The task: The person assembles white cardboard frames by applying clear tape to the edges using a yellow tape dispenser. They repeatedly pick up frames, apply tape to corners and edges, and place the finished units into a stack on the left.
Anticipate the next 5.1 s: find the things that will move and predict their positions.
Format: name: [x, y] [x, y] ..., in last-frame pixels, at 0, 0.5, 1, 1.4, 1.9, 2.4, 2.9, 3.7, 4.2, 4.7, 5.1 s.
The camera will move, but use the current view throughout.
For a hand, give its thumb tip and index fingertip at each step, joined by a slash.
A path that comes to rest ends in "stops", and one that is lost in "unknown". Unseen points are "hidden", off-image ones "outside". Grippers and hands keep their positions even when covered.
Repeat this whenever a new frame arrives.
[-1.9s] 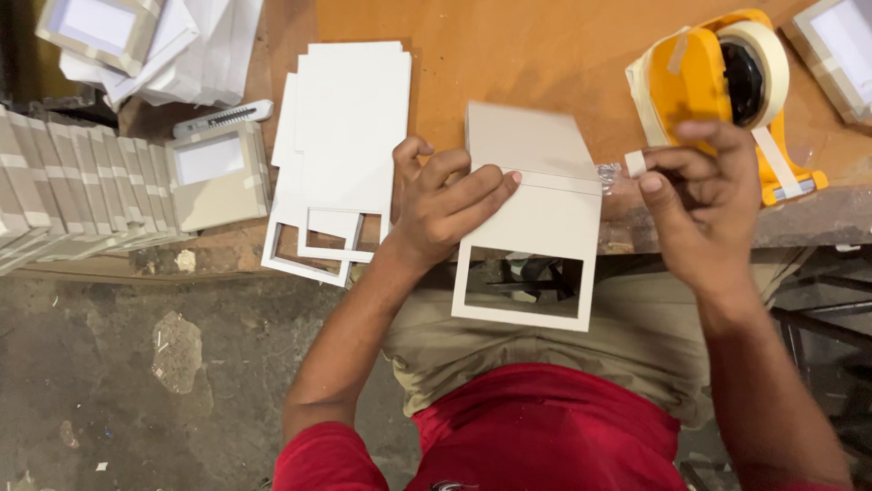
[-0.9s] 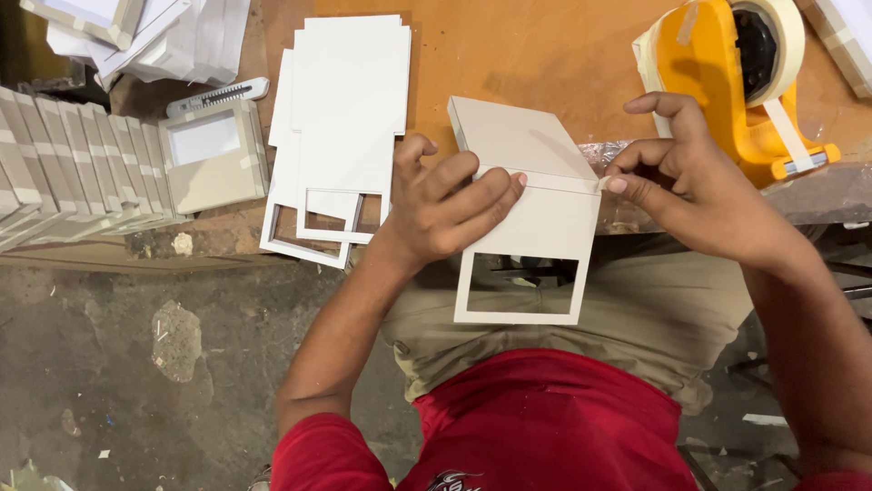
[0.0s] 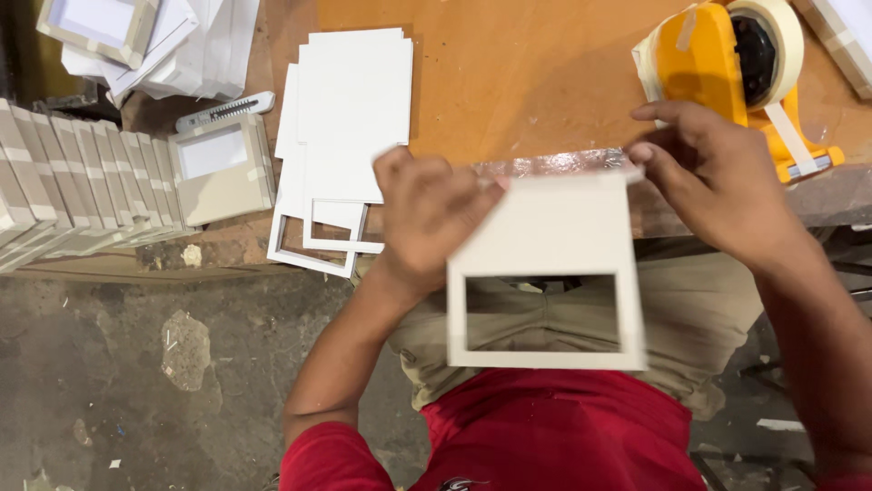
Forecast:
cardboard box frame with window: [548, 259] [528, 153] [527, 151] [529, 154] [532, 149] [531, 149] [535, 148] [534, 131] [537, 130] [576, 120] [603, 115]
small piece of tape: hidden hidden hidden hidden hidden hidden hidden [803, 100] [710, 161] [619, 220] [617, 211]
left hand: [500, 212]/[499, 182] [479, 137]/[479, 128] [487, 134]/[483, 134] [490, 134]/[483, 132] [489, 137]/[482, 139] [489, 135]/[486, 135] [485, 137]/[486, 130] [483, 134]/[474, 133] [486, 135]/[473, 115] [511, 185]/[489, 131] [560, 130]/[556, 88]
right hand: [627, 155]/[638, 111] [569, 126]/[574, 115] [562, 120]/[583, 91] [562, 117]/[582, 66] [560, 117]/[567, 48] [562, 115]/[571, 62] [626, 146]/[648, 119] [830, 132]/[841, 120] [871, 194]/[856, 199] [630, 230]/[644, 207] [614, 204]/[624, 196]

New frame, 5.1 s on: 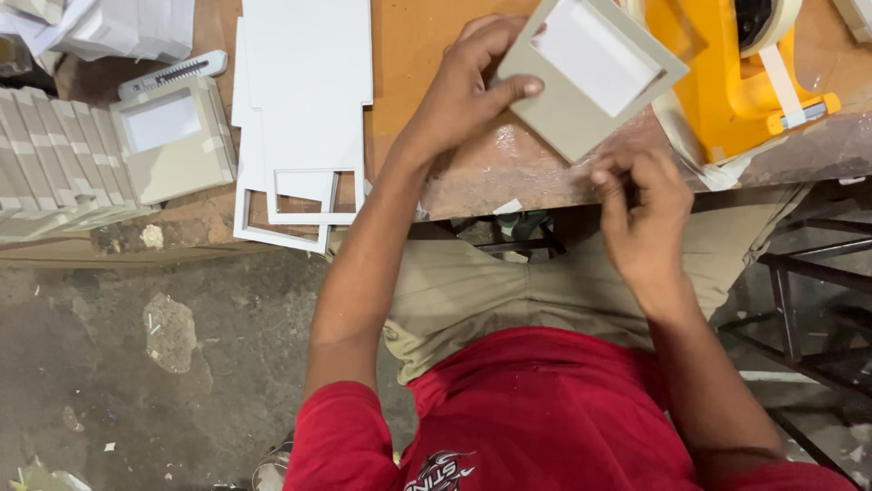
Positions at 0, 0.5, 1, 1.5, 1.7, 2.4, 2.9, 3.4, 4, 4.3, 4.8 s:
cardboard box frame with window: [589, 75] [581, 73] [583, 76] [583, 77] [583, 77] [590, 69] [550, 99] [568, 99] [511, 126] [514, 129] [533, 135]
small piece of tape: [603, 179] [600, 167] [600, 156] [601, 156] [600, 154] hidden hidden hidden hidden hidden hidden
left hand: [542, 93]/[538, 46] [542, 61]/[540, 33] [550, 64]/[538, 51] [551, 65]/[537, 52] [552, 63]/[539, 50] [545, 62]/[540, 41] [551, 163]/[564, 120] [484, 95]/[496, 87] [501, 87]/[505, 88] [501, 81]/[514, 84] [489, 90]/[484, 71]
right hand: [599, 172]/[610, 163] [615, 165]/[671, 132] [608, 157]/[668, 120] [610, 159]/[673, 127] [610, 160]/[671, 127] [617, 141]/[687, 102] [565, 164]/[612, 80] [586, 128]/[600, 84] [577, 47]/[559, 39] [572, 55]/[557, 46] [586, 38]/[593, 0]

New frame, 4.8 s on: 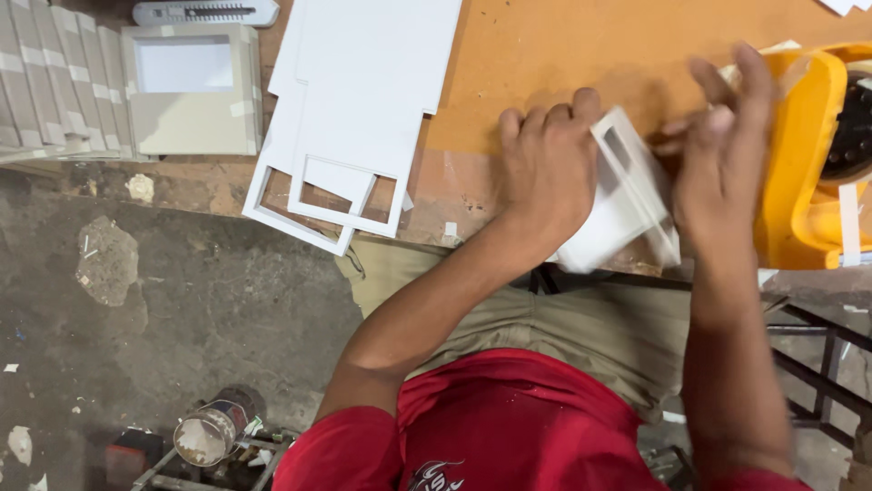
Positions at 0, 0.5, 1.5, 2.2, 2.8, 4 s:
cardboard box frame with window: [616, 194] [611, 186] [624, 174] [634, 169] [626, 167] [620, 168]
small piece of tape: hidden hidden hidden [705, 227] [672, 223] [654, 237]
left hand: [580, 134]/[582, 114] [565, 148]/[588, 92] [561, 127]/[577, 108] [643, 251]/[651, 222] [645, 245]/[652, 229] [647, 250]/[649, 229]
right hand: [716, 120]/[728, 76] [871, 227]/[857, 228] outside [689, 248]/[726, 222] [671, 241]/[706, 210] [664, 234]/[704, 234]

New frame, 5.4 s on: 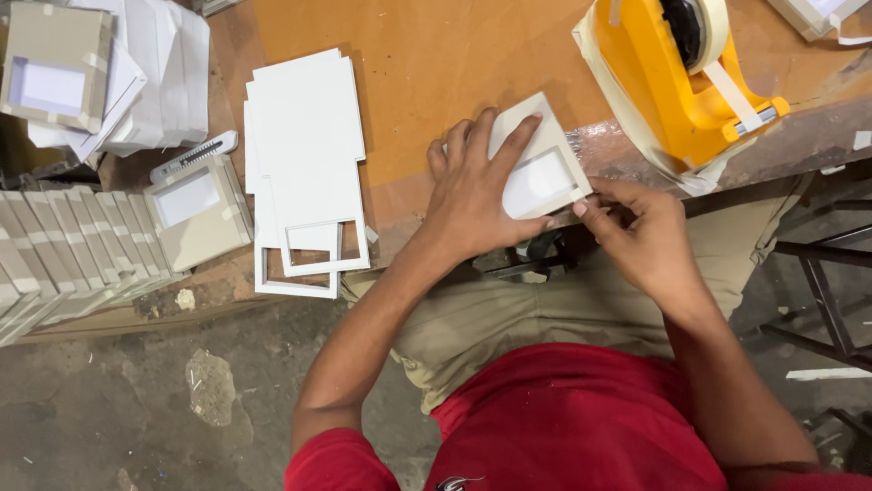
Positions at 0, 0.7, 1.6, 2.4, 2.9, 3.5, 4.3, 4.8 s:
cardboard box frame with window: [531, 158] [523, 153] [533, 158] [530, 170] [537, 154] [500, 149] [490, 150] [483, 122]
small piece of tape: hidden hidden hidden hidden hidden [736, 73] [613, 194] [531, 174]
left hand: [543, 230]/[534, 117] [562, 213]/[553, 196] [567, 216]/[571, 207] [574, 226]/[581, 203] [565, 222]/[571, 194] [526, 199]/[505, 165] [526, 213]/[525, 178] [512, 188]/[497, 165]
right hand: [581, 208]/[584, 182] [580, 206]/[583, 184] [589, 214]/[583, 195] [600, 225]/[608, 208] [671, 193]/[676, 185] [754, 99]/[755, 94] [628, 204]/[650, 176] [542, 174]/[568, 148]

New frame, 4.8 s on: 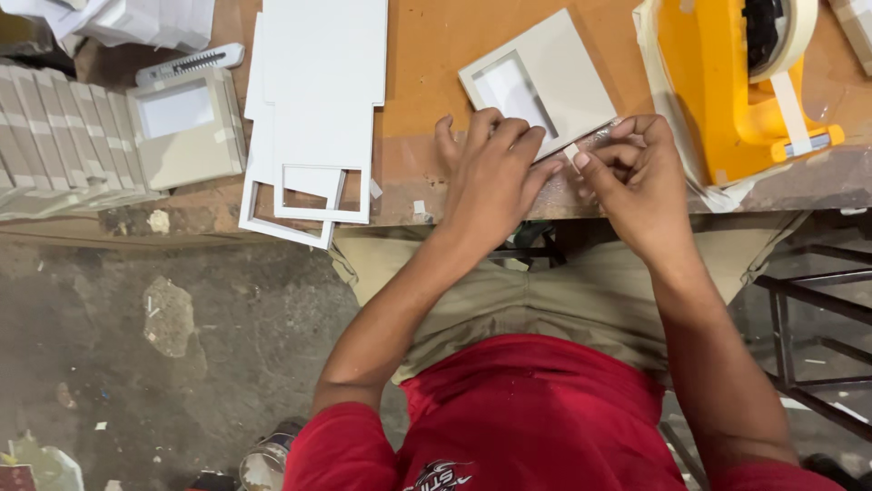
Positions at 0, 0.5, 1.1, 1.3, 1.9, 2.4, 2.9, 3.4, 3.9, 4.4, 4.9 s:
cardboard box frame with window: [537, 87] [534, 87] [535, 88] [537, 89] [543, 89] [541, 88] [545, 92] [548, 106] [568, 139] [518, 119] [520, 119]
small piece of tape: [572, 154] [566, 144] [560, 149] [561, 149] [558, 152] [558, 149] [561, 152] [564, 156] [570, 200] hidden hidden
left hand: [553, 165]/[541, 138] [553, 161]/[550, 146] [555, 161]/[551, 148] [555, 160]/[552, 145] [551, 166]/[550, 151] [551, 166]/[548, 148] [551, 165]/[561, 34] [550, 175]/[523, 45] [556, 222]/[514, 81] [448, 127]/[522, 74] [489, 138]/[480, 102]
right hand: [584, 156]/[617, 133] [576, 150]/[618, 132] [570, 146]/[609, 134] [570, 143]/[609, 132] [571, 145]/[611, 140] [571, 144]/[612, 146] [567, 143]/[606, 147] [572, 165]/[572, 149] [582, 205]/[599, 196] [654, 143]/[673, 140] [808, 118]/[817, 114]

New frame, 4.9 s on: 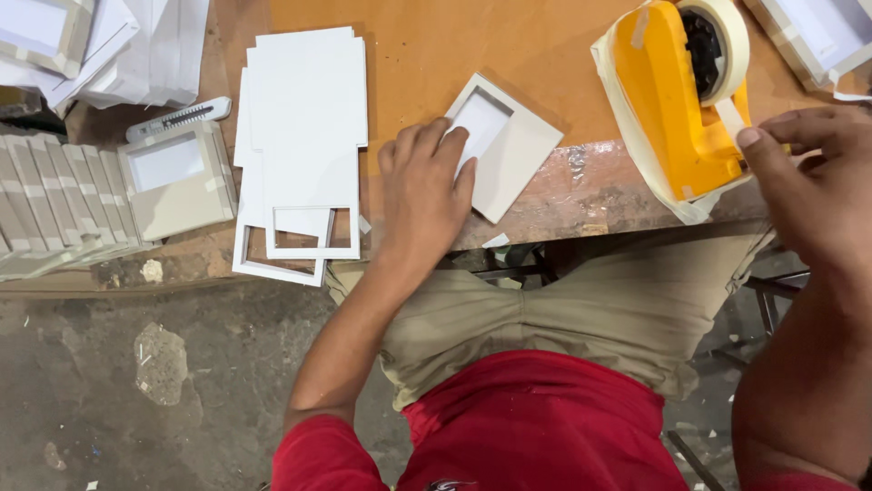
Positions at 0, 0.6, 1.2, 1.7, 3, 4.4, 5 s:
cardboard box frame with window: [497, 147] [497, 143] [490, 147] [491, 143] [481, 141] [482, 132] [485, 129]
left hand: [470, 165]/[460, 133] [469, 164]/[452, 145] [519, 205]/[484, 149] [521, 208]/[487, 139] [423, 188]/[469, 143] [495, 204]/[478, 111] [499, 205]/[488, 111]
right hand: [754, 139]/[762, 135] [793, 181]/[842, 165] [549, 183]/[571, 158] [538, 175]/[569, 155] [763, 170]/[799, 141] [543, 177]/[575, 101] [519, 174]/[560, 91]

